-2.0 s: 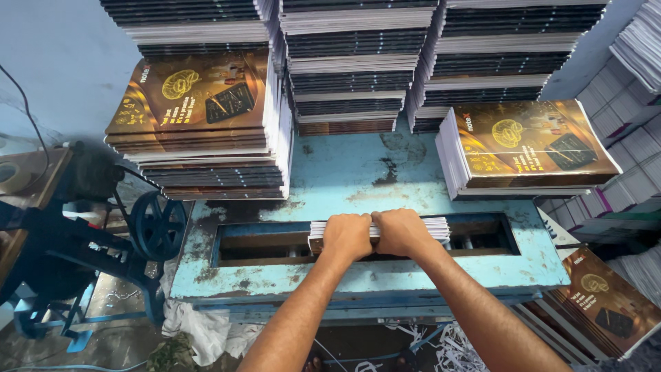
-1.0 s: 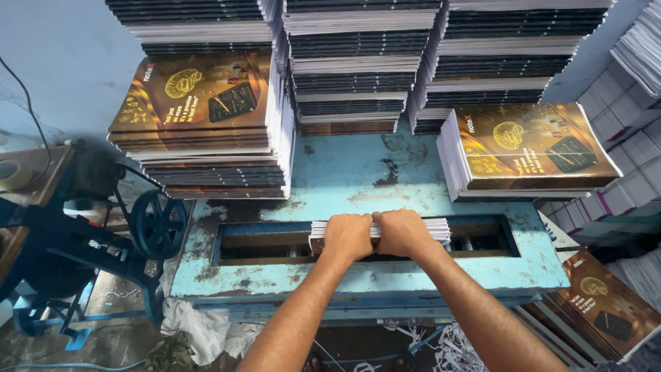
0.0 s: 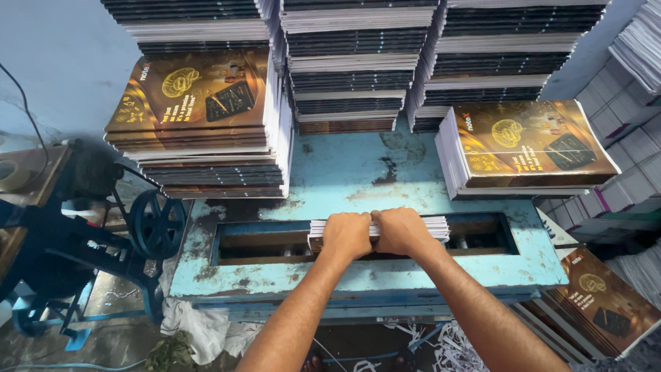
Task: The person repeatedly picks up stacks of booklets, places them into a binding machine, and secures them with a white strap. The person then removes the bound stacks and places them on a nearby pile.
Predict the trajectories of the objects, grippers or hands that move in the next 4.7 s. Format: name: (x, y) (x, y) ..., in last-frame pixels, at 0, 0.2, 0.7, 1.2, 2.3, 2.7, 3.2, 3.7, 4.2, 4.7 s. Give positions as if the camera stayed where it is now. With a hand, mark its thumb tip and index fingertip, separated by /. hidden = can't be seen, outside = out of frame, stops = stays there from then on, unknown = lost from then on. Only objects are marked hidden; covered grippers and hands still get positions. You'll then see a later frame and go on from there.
right hand: (377, 244)/(381, 226) (377, 244)/(380, 226) (376, 243)/(380, 226) (378, 243)/(381, 227) (376, 243)/(380, 226) (377, 244)/(379, 226) (377, 244)/(381, 226) (378, 247)/(376, 218) (382, 244)/(368, 198) (383, 250)/(368, 188)

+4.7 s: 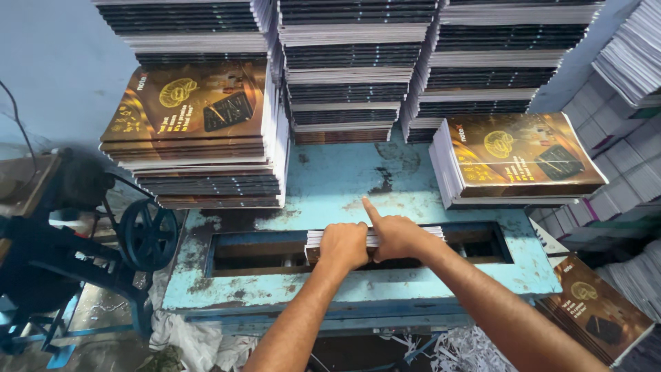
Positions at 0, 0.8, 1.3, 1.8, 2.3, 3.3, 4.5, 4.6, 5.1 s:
bundle of brown notebooks: (375, 243) (381, 240) (415, 190) (531, 142) (562, 136) (528, 145) stops
bundle of brown notebooks: (189, 104) (189, 104) (189, 104) (189, 104) (189, 104) (189, 104) (185, 103) (189, 106) (221, 128)
left hand: (365, 252)/(359, 238) (368, 255)/(341, 191) (354, 190)/(318, 166) (422, 182)/(438, 187) (420, 196)/(424, 201) (347, 213)/(352, 220) (129, 176)/(126, 151) (126, 176)/(127, 154) (125, 164)/(158, 177)
right hand: (380, 259)/(365, 197) (378, 251)/(365, 225) (454, 207)/(446, 173) (574, 156)/(573, 144) (575, 144)/(570, 135) (566, 163)/(549, 205) (263, 100)/(269, 116) (260, 101)/(264, 118) (292, 124)/(291, 129)

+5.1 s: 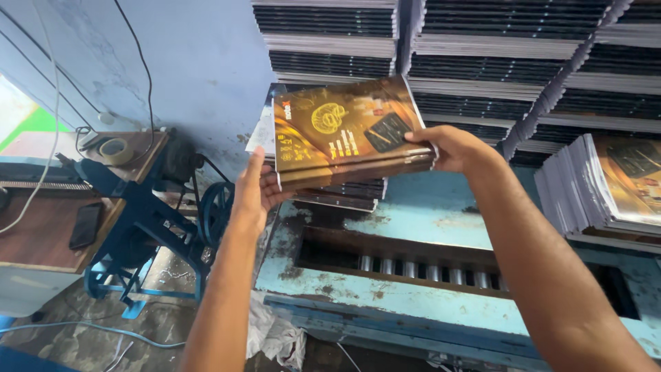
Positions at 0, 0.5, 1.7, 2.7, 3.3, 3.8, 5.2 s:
bundle of brown notebooks: (349, 132) (409, 164) (477, 206) (487, 210) (515, 234) (545, 267) (535, 277)
left hand: (259, 155)/(279, 170) (358, 215)/(346, 186) (417, 211)/(403, 182) (451, 196)/(456, 170) (471, 218)/(475, 200) (498, 252)/(503, 234) (491, 275)/(494, 255)
right hand: (410, 135)/(404, 140) (479, 191)/(467, 159) (530, 213)/(527, 188) (526, 214)/(521, 160) (556, 240)/(554, 212) (592, 279)/(591, 248) (568, 287)/(564, 264)

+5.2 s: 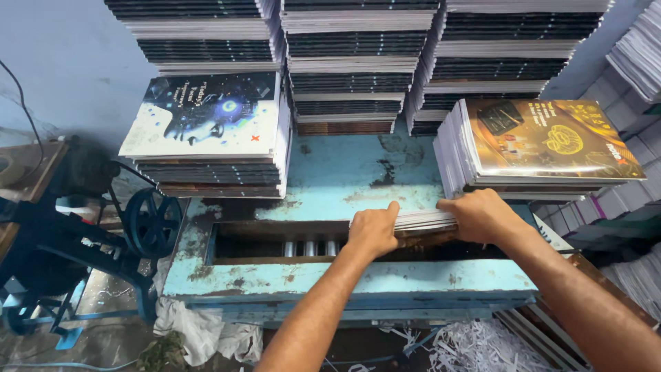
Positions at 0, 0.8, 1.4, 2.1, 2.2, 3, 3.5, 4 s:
bundle of brown notebooks: (415, 227) (425, 222) (380, 228) (374, 229) (372, 226) stops
left hand: (389, 233)/(390, 214) (404, 228)/(405, 220) (356, 234)/(352, 223) (378, 237)/(371, 216) (377, 237)/(371, 215) (374, 235)/(368, 212) stops
right hand: (449, 231)/(445, 211) (460, 233)/(455, 211) (410, 234)/(403, 215) (403, 238)/(394, 202) (405, 238)/(403, 208) (381, 339)/(384, 323) (378, 323)/(378, 317) (376, 325)/(374, 315)

